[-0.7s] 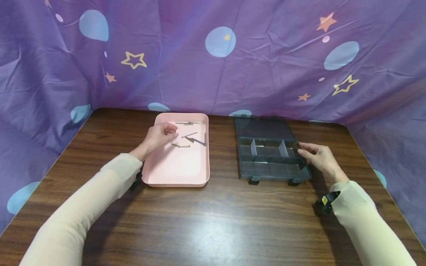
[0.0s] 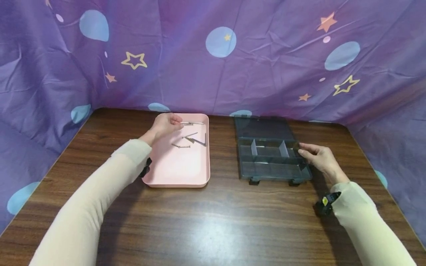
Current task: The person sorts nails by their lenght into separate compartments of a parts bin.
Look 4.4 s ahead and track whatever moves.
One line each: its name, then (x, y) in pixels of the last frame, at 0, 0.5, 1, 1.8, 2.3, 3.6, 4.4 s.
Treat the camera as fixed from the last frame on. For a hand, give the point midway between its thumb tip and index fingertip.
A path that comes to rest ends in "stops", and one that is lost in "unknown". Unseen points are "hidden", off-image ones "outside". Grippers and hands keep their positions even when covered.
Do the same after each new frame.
long silver nail: (190, 135) (190, 135) (190, 135) (190, 135) (187, 133) (222, 127) (258, 138)
left hand: (188, 124) (190, 133) (191, 136) (190, 136) (189, 135) (222, 131) (256, 141)

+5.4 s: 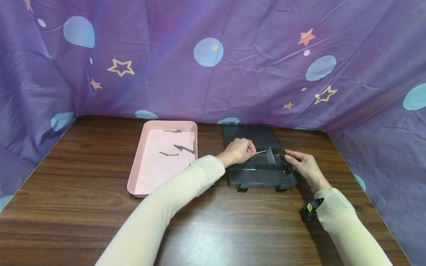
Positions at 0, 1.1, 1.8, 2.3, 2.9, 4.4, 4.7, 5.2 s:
left hand: (258, 152) (252, 146) (197, 136) (187, 139) (185, 141) (186, 146) stops

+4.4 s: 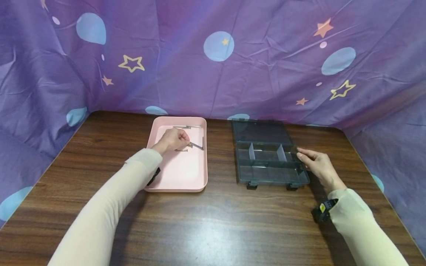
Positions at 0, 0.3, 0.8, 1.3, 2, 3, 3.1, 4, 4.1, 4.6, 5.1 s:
long silver nail: (196, 146) (196, 146) (196, 146) (196, 146) (196, 150) (196, 150) (196, 150) (194, 148) (194, 147) (196, 136) (214, 131)
left hand: (195, 142) (194, 143) (194, 144) (196, 146) (197, 147) (196, 149) (196, 149) (195, 147) (195, 147) (197, 138) (215, 135)

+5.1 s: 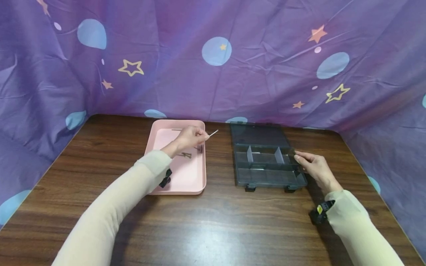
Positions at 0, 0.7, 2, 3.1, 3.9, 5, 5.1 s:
long silver nail: (212, 134) (247, 145) (267, 153) hidden (257, 159) stops
left hand: (213, 138) (248, 147) (267, 154) (266, 156) (259, 149) (206, 138) (203, 138)

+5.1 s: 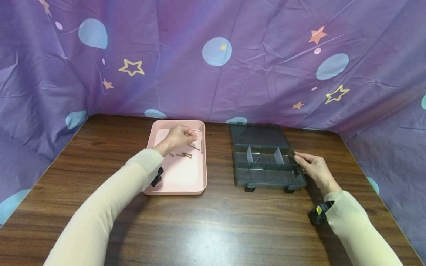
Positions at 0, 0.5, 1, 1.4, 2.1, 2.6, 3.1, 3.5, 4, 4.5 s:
left hand: (203, 138) (200, 141) (197, 144) (196, 146) (196, 146) (196, 147) (196, 147) (197, 147) stops

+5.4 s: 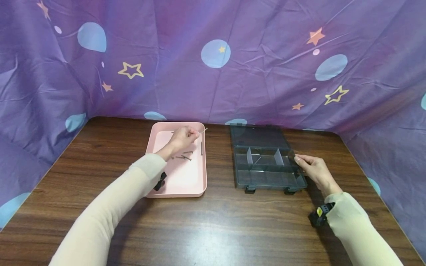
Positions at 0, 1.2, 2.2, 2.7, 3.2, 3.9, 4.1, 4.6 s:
long silver nail: (202, 132) (242, 140) (261, 148) (264, 153) hidden hidden hidden hidden
left hand: (204, 135) (243, 142) (260, 149) (264, 153) (264, 156) (263, 154) (260, 151) (244, 143)

